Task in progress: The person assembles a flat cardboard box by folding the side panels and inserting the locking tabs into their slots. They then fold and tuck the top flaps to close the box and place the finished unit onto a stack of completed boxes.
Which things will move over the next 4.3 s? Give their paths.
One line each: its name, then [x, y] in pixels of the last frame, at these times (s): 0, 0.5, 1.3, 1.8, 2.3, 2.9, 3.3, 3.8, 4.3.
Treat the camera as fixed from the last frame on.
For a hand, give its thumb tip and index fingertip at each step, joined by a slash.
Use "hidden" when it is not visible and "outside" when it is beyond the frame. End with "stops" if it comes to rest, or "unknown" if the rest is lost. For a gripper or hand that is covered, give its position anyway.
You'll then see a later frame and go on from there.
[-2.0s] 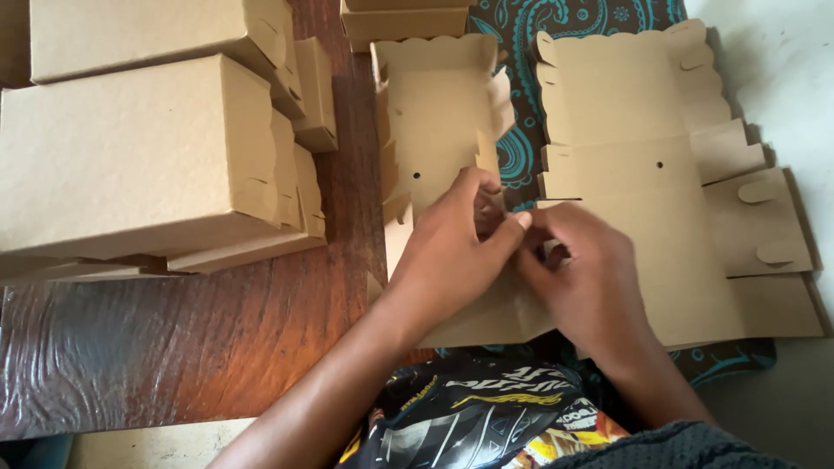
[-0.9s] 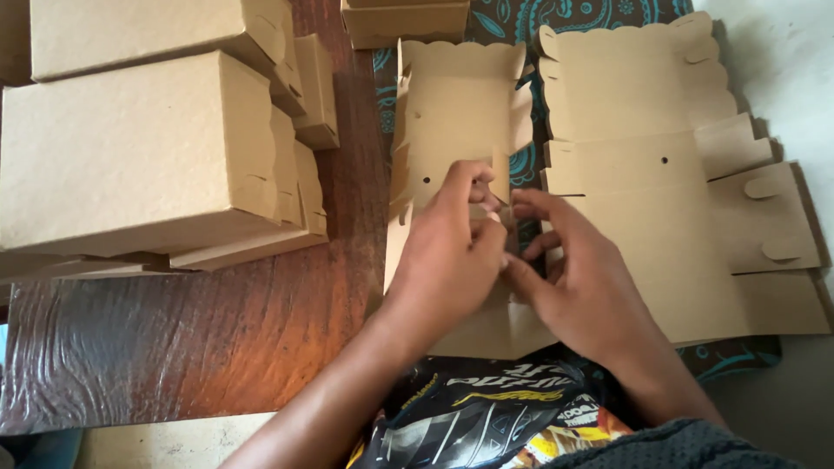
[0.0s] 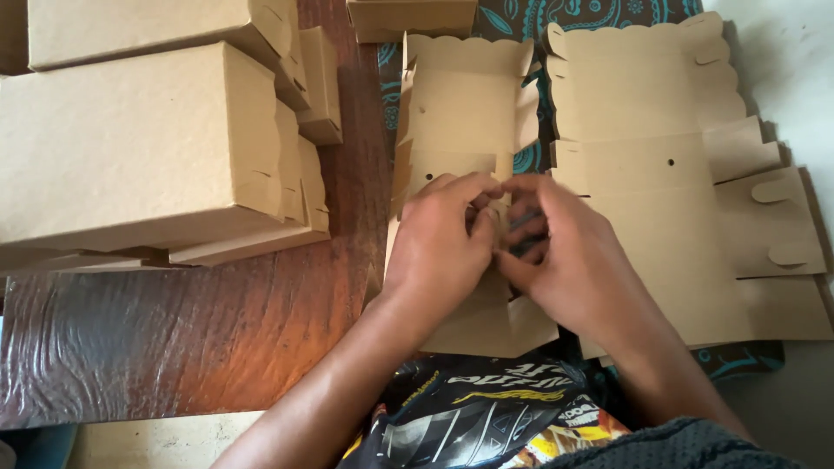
small brown cardboard box with scalloped lid: [460, 188] [441, 188] [452, 187] [460, 196] [465, 198] [459, 195] [461, 193] [465, 194] [463, 201]
left hand: [479, 216]/[502, 197] [502, 199]/[492, 169] [476, 188]/[500, 145] [516, 215]/[520, 196] [526, 230]/[522, 202] [527, 228]/[523, 197] [533, 229]/[528, 199] [532, 230]/[531, 201] [513, 225]/[507, 170]
right hand: [496, 250]/[500, 188] [527, 239]/[521, 216] [535, 218]/[523, 192] [530, 201]/[523, 180] [531, 205]/[540, 176] [529, 204]/[537, 171] [530, 206]/[543, 165] [525, 211]/[536, 178] [512, 202]/[524, 181]

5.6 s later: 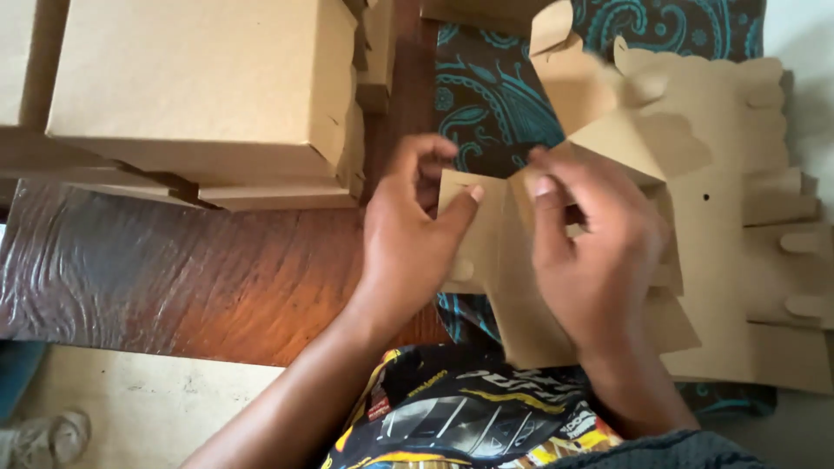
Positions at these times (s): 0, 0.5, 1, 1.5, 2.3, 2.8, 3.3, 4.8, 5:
small brown cardboard box with scalloped lid: [573, 208] [583, 173] [615, 169] [613, 161] [584, 177] [575, 178] [570, 183] [610, 175] [608, 175]
left hand: [475, 191]/[462, 155] [496, 190]/[485, 182] [503, 185]/[494, 176] [508, 185]/[496, 169] [496, 190]/[480, 185] [488, 181]/[487, 179] [493, 186]/[487, 187] [548, 79]/[580, 7] [567, 114]/[617, 75]
right hand: [545, 176]/[543, 153] [516, 193]/[520, 172] [520, 201]/[538, 174] [525, 202]/[533, 171] [512, 199]/[519, 190] [514, 196]/[509, 180] [498, 203]/[503, 177] [659, 97]/[672, 59] [655, 39]/[659, 28]

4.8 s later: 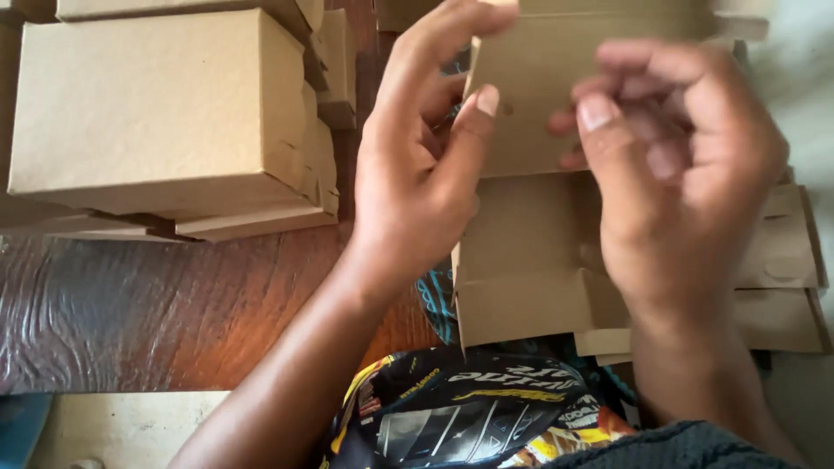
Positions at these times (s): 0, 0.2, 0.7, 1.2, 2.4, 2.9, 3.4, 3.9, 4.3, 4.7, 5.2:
small brown cardboard box with scalloped lid: [554, 176] [552, 176] [531, 191] [522, 198] [554, 203] [547, 201] [538, 201] [537, 200] [532, 202] [538, 201] [544, 202]
left hand: [485, 90]/[503, 22] [508, 122]/[547, 82] [465, 106]/[473, 96] [463, 133]/[463, 134] [481, 143]/[459, 112] [474, 144]/[448, 125] [453, 142]/[437, 131] [458, 147]/[439, 132] [443, 154]/[426, 127] [466, 154]/[440, 140] [470, 153]/[475, 130]
right hand: [593, 98]/[601, 60] [576, 46]/[581, 34] [567, 56]/[583, 65] [549, 81]/[565, 78] [509, 130]/[513, 129] [501, 147]/[502, 137] [479, 156]/[486, 141] [476, 155]/[484, 145] [470, 161]/[472, 151] [495, 151]/[505, 143] [487, 145]/[499, 138]

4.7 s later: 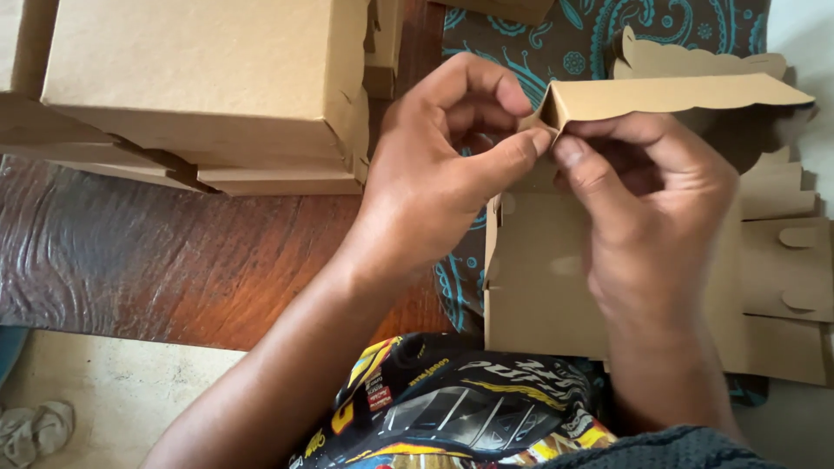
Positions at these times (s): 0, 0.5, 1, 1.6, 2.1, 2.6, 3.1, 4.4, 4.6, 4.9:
small brown cardboard box with scalloped lid: [606, 195] [614, 197] [590, 195] [543, 184] [541, 181] [531, 181] [536, 175] [552, 165] [539, 192] [556, 174]
left hand: [545, 135]/[518, 117] [555, 133]/[559, 111] [490, 119]/[496, 48] [591, 385]/[618, 354] [594, 367]/[592, 331] [586, 304]/[602, 274] [589, 289]/[607, 247] [475, 246]/[457, 208] [457, 247]/[444, 226] [470, 265]/[432, 283]
right hand: [561, 139]/[573, 132] [556, 131]/[570, 126] [557, 168]/[570, 127] [610, 258]/[627, 203] [605, 252]/[626, 195] [601, 268]/[608, 235] [601, 263]/[610, 249] [630, 259]/[634, 224] [657, 261]/[649, 239] [672, 252]/[665, 231]

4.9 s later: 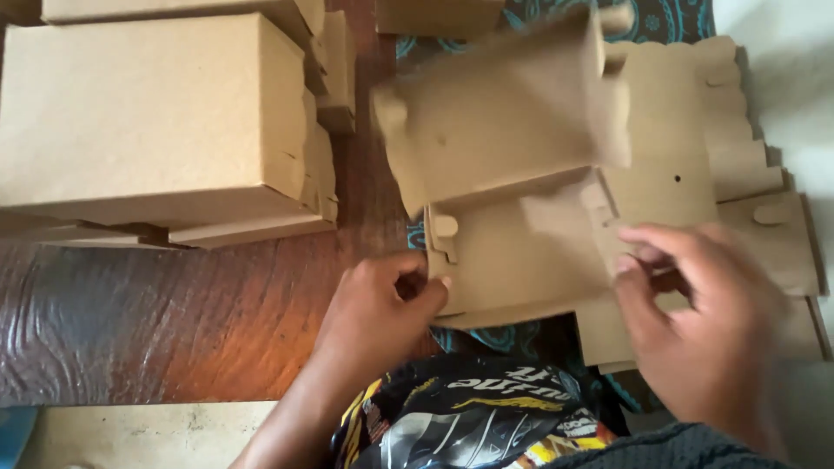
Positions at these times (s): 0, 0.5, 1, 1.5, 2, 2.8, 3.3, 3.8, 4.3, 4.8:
left hand: [443, 287]/[406, 311] [437, 286]/[435, 301] [438, 269]/[426, 295] [437, 260]/[437, 275] [443, 266]/[444, 284] [452, 266]/[448, 288] [436, 261]/[445, 273] [437, 264]/[444, 273] [437, 262]/[424, 265] [414, 278]/[398, 270]
right hand: [633, 252]/[622, 232] [432, 320]/[456, 323] [488, 327]/[502, 336] [470, 291]/[439, 273] [454, 289]/[449, 273] [457, 282]/[455, 274] [453, 279]/[454, 271] [450, 279]/[466, 232] [472, 262]/[454, 235] [604, 99]/[610, 60]

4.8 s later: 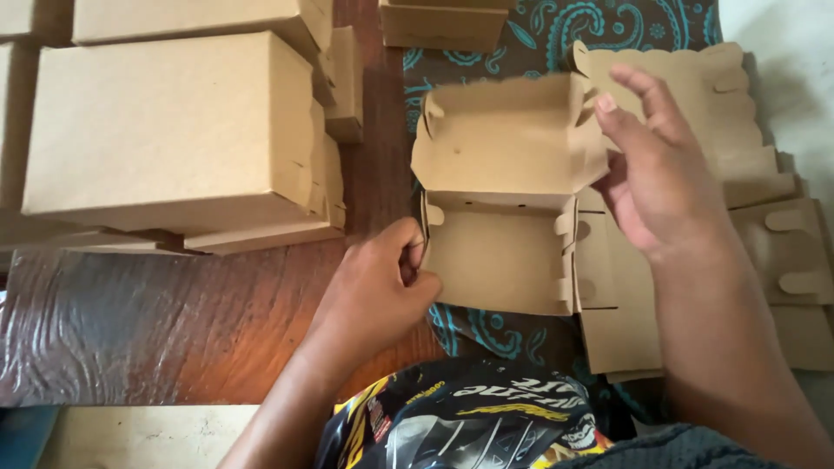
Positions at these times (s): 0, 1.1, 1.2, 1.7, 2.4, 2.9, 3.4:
small brown cardboard box with scalloped lid: [502, 201] [508, 255] [507, 249] [499, 261] [495, 242] [537, 219] [622, 164]
left hand: [417, 283]/[402, 274] [400, 248]/[418, 182] [396, 275]/[427, 201] [412, 305]/[434, 261] [456, 309]/[433, 246] [448, 289]/[439, 227] [494, 331]/[462, 173]
right hand: [604, 104]/[611, 67] [582, 297]/[578, 217] [579, 309]/[569, 242] [569, 338]/[545, 286] [562, 327]/[579, 269] [635, 311]/[670, 217] [805, 295]/[814, 291]

